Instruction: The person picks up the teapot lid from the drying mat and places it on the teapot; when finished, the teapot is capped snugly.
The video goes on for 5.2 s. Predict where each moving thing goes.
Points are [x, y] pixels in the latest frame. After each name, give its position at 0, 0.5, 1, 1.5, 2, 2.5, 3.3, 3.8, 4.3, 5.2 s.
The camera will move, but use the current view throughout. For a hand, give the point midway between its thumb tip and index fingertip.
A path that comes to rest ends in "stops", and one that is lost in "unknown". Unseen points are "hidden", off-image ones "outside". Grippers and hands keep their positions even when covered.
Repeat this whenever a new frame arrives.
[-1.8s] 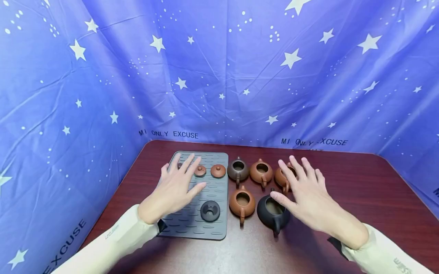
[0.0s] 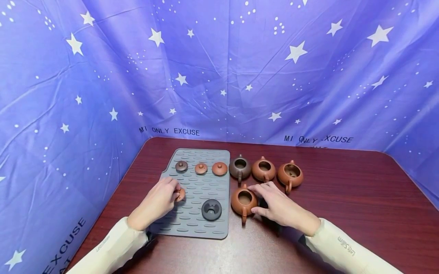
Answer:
orange clay teapot lid: [180, 195] [220, 188] [242, 194] stops
black teapot lid: [211, 209] [211, 209] [211, 209] [211, 209] [211, 209] [211, 209] [212, 210] [212, 210] [232, 200] [282, 205]
left hand: [178, 196] [221, 189] [245, 192] [250, 196] [238, 191] [218, 201] [217, 210] [216, 211] [234, 200] [286, 202]
right hand: [253, 200] [254, 199] [253, 200] [253, 201] [262, 197] [285, 204] [288, 209] stops

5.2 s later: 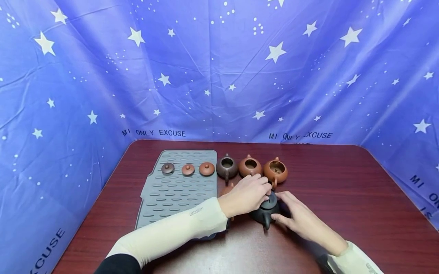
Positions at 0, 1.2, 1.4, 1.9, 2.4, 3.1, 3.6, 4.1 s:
dark brown teapot lid: [167, 168] [167, 168] [167, 168] [167, 168] [167, 168] [168, 168] [168, 168] [195, 160]
left hand: [272, 197] [273, 198] [263, 195] [197, 169] [175, 167] [171, 168] [170, 168] [195, 160]
right hand: [275, 207] [278, 206] [277, 202] [259, 174] [240, 165] [235, 165] stops

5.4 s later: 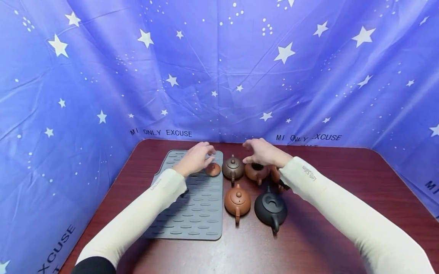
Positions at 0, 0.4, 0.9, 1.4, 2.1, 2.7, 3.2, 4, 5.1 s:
small orange clay teapot lid: [194, 170] [194, 170] [194, 170] [207, 162] [255, 163] stops
reddish clay teapot lid: [213, 170] [213, 170] [213, 170] [213, 170] [213, 170] [213, 170] [213, 170] [214, 170] [221, 159]
left hand: [218, 157] [199, 167] [198, 169] [211, 161] [259, 161] [262, 164] [231, 157] [216, 170] [223, 159]
right hand: [246, 155] [264, 164] [265, 167] [265, 168] [265, 168] [264, 168] [272, 161] [291, 171] [291, 171]

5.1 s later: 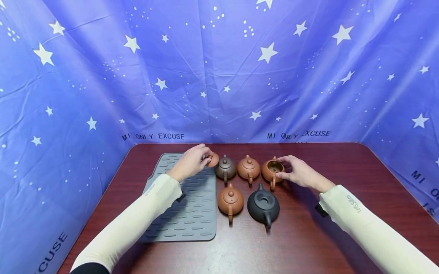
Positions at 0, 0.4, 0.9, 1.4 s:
reddish clay teapot lid: [211, 160] [248, 160] [272, 163] [276, 165]
left hand: [215, 159] [252, 159] [275, 162] [281, 162]

